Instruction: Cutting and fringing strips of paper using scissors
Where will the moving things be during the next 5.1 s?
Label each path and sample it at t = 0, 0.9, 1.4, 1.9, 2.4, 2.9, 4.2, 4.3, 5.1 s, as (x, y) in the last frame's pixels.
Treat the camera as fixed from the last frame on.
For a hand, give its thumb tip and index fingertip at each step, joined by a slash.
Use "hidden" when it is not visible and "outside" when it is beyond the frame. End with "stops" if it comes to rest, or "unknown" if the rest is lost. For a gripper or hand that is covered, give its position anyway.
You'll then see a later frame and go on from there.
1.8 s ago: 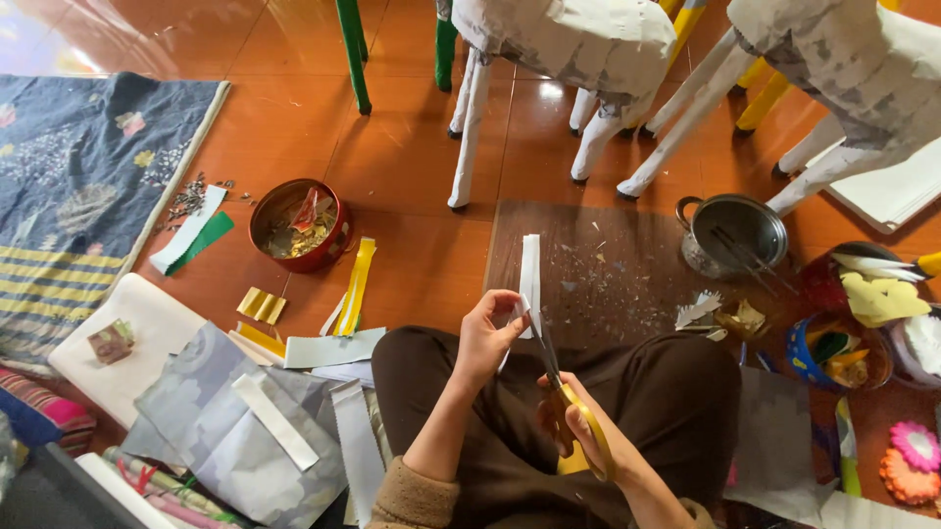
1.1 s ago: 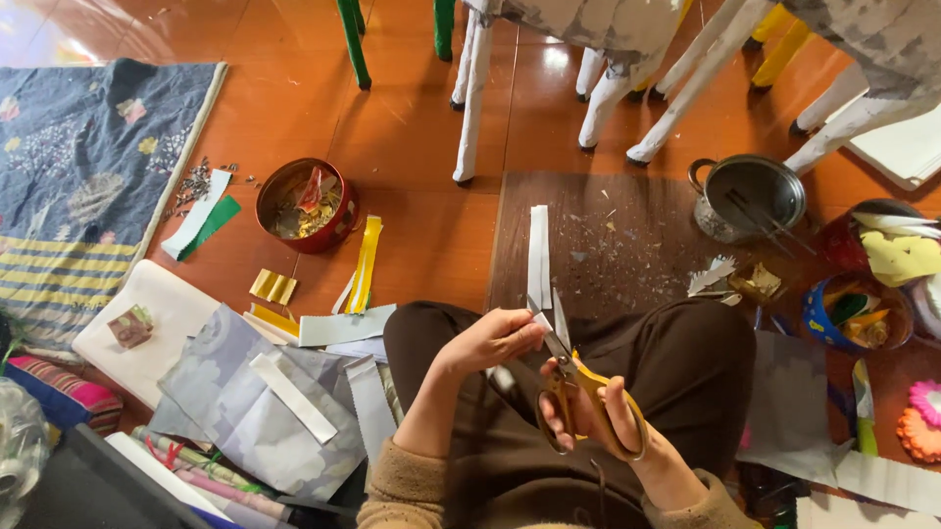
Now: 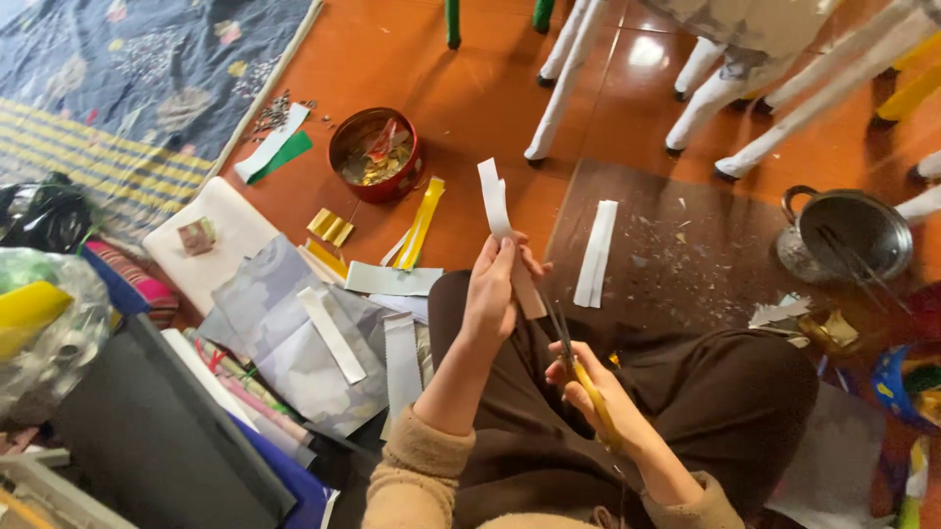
yellow-handled scissors: (578, 373) (563, 368) (565, 376) (565, 371) (574, 369) (575, 367) (559, 371) stops
white paper strip: (507, 240) (518, 250) (518, 289) (533, 305) (547, 323) (559, 340) (526, 272) (532, 259) (535, 275)
left hand: (510, 242)/(524, 241) (515, 253)/(537, 261) (501, 249)/(524, 257) (512, 255)/(534, 265) (534, 274)/(529, 279) (551, 288)/(547, 292) (512, 245)/(531, 256) (510, 242)/(530, 257) (521, 243)/(537, 260)
right hand: (566, 381)/(555, 349) (543, 369)/(546, 351) (540, 384)/(546, 364) (541, 373)/(549, 348) (553, 369)/(553, 348) (552, 359)/(556, 347) (540, 369)/(544, 358) stops

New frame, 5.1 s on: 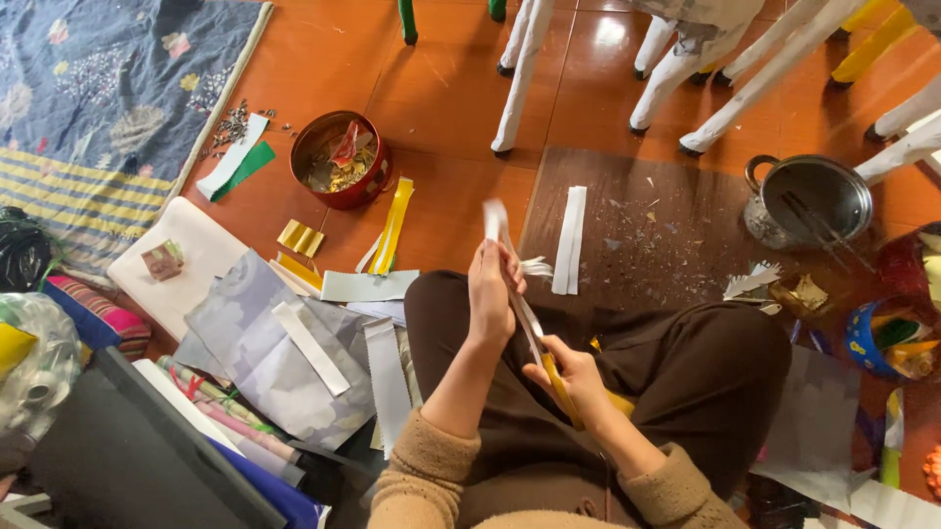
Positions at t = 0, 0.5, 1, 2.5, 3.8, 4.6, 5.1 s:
yellow-handled scissors: (547, 364) (544, 357) (556, 360) (565, 320) (590, 313) (593, 306) (594, 363)
white paper strip: (509, 272) (513, 262) (529, 290) (555, 284) (430, 241) stops
white paper strip: (565, 240) (565, 240) (565, 240) (565, 240) (569, 240) (566, 238) (541, 315)
left hand: (490, 241)/(507, 257) (496, 246)/(513, 263) (519, 259)/(514, 261) (545, 261)/(543, 266) (569, 215)/(564, 201) (568, 228)/(568, 226) (561, 291)/(571, 279)
right hand: (524, 365)/(533, 348) (521, 358)/(534, 333) (533, 356)/(539, 342) (544, 318)/(553, 306) (576, 304)/(571, 305) (585, 303)/(570, 304) (593, 372)/(563, 355)

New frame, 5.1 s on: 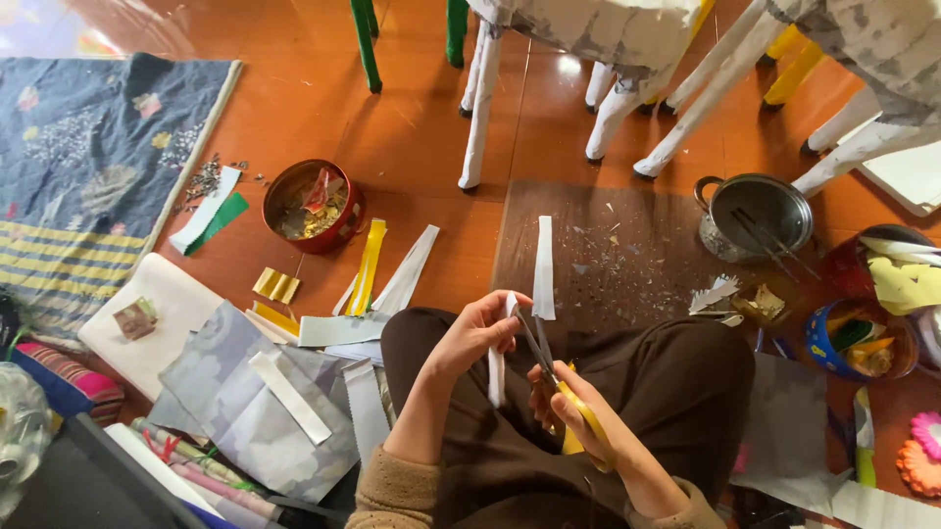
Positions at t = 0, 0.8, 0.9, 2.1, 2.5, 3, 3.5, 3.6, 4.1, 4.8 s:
yellow-handled scissors: (557, 386) (555, 397) (555, 397) (561, 365) (583, 347) (512, 403) (511, 397) (511, 396) stops
white paper strip: (500, 345) (525, 352) (524, 357) (527, 362) (487, 342) (430, 302) (436, 300) (436, 301) (445, 300) (461, 324)
left hand: (521, 319)/(530, 307) (530, 350)/(512, 366) (527, 352)/(509, 369) (518, 374)/(531, 345) (491, 358)/(501, 364) (424, 293)/(440, 285) (434, 294)/(453, 287) (429, 294)/(449, 287) (439, 296)/(459, 293) (437, 289)/(457, 291)
right hand: (555, 396)/(529, 381) (570, 402)/(529, 398) (578, 402)/(523, 399) (526, 371)/(541, 338) (546, 350)/(559, 327) (491, 416)/(494, 389) (494, 408)/(497, 386) (496, 406)/(499, 387) (492, 398)/(497, 379) (495, 398)/(496, 374)

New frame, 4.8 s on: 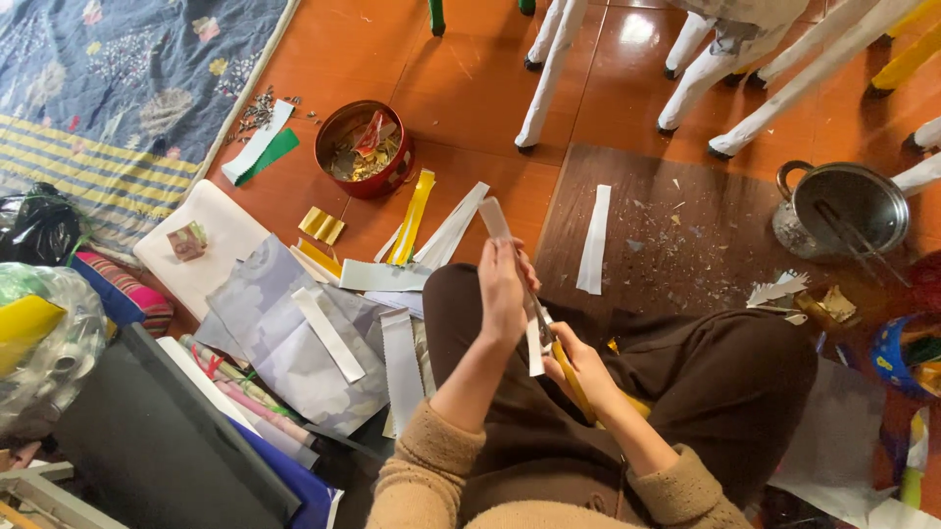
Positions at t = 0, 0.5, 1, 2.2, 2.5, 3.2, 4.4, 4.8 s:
yellow-handled scissors: (557, 353) (560, 353) (565, 352) (605, 320) (556, 357) (549, 353) (555, 347) (566, 348)
white paper strip: (518, 279) (533, 311) (542, 333) (565, 298) (507, 265) (498, 249) (540, 308) (550, 310)
left hand: (499, 240)/(519, 245) (502, 238)/(524, 247) (518, 250)/(529, 250) (546, 321)/(552, 336) (498, 242)/(516, 253) (490, 241)/(515, 253) (510, 242)/(526, 256) (526, 250)/(522, 253)
right hand: (539, 359)/(543, 336) (541, 354)/(545, 340) (549, 353)/(550, 336) (587, 319)/(582, 310) (543, 369)/(538, 345) (531, 364)/(537, 345) (531, 352)/(543, 332) (539, 349)/(550, 333)

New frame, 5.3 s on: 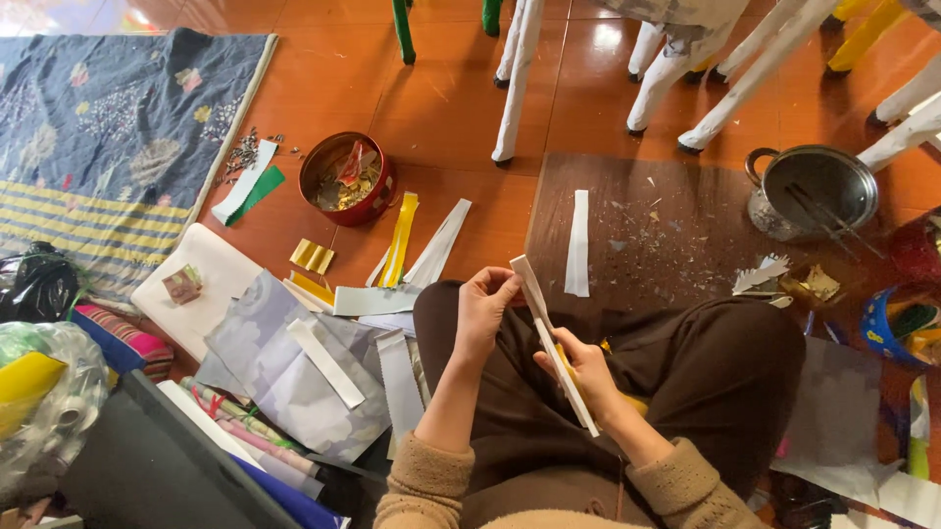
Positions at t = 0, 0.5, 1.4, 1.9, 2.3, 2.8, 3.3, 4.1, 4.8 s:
yellow-handled scissors: (560, 356) (561, 356) (614, 312) (604, 308) (615, 298) (606, 360) (594, 383) (588, 380) (621, 333)
white paper strip: (547, 335) (549, 337) (454, 231) (439, 246) stops
white paper strip: (578, 244) (578, 244) (578, 244) (580, 241) (586, 216) (558, 310) (545, 336) (557, 335) (575, 340)
left hand: (522, 275)/(520, 278) (531, 290)/(528, 291) (452, 212)/(452, 215) (583, 210)/(570, 198) (581, 203)/(574, 206) (570, 288)/(570, 266) (560, 314)/(560, 302) (565, 336)/(560, 358) (576, 354)/(579, 363)
right hand: (534, 354)/(541, 346) (533, 346)/(542, 330) (604, 309)/(594, 313) (593, 304)/(584, 310) (604, 294)/(593, 298) (611, 370)/(578, 351) (595, 398)/(566, 375) (602, 384)/(567, 387) (579, 354)/(596, 317)

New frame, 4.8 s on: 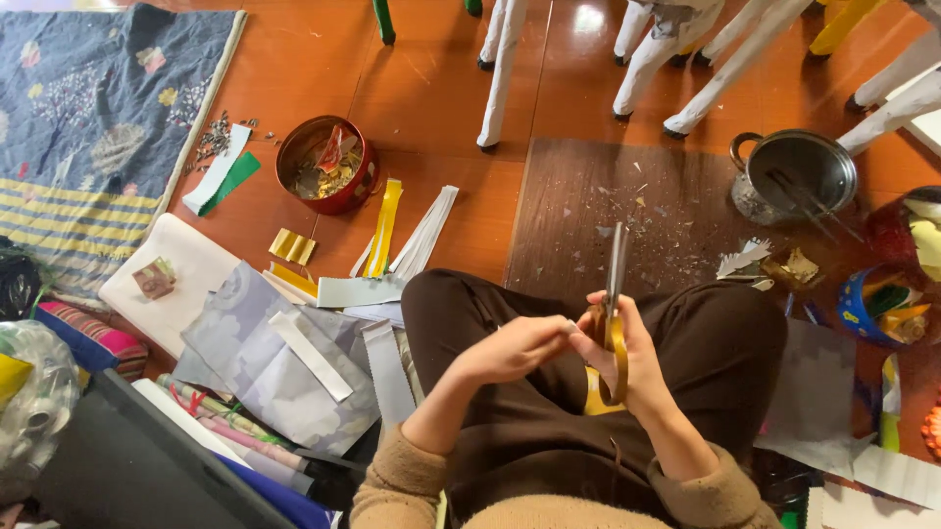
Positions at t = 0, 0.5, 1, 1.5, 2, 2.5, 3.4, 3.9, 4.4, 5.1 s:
yellow-handled scissors: (613, 317) (617, 311) (541, 353) (543, 353) (544, 358) (542, 348) (567, 355) (561, 354) (586, 306) (538, 354)
white paper strip: (569, 326) (507, 241) (485, 273) (473, 255) (480, 288) (494, 297) (524, 334) (528, 335) (549, 286) (485, 259)
left hand: (569, 339)/(572, 349) (508, 288)/(522, 288) (482, 257)/(500, 254) (475, 253)/(496, 254) (461, 250)/(482, 251) (470, 247)/(493, 254) (518, 278)/(515, 284) (523, 283)/(520, 289) (539, 316)/(539, 329) (478, 258)/(498, 263)
right hand: (571, 339)/(588, 302) (598, 307)/(583, 305) (525, 369)/(525, 341) (523, 356)/(526, 341) (524, 371)/(529, 356) (526, 361)/(532, 342) (545, 349)/(544, 337) (539, 346)/(540, 335) (575, 303)/(561, 305) (526, 364)/(524, 345)

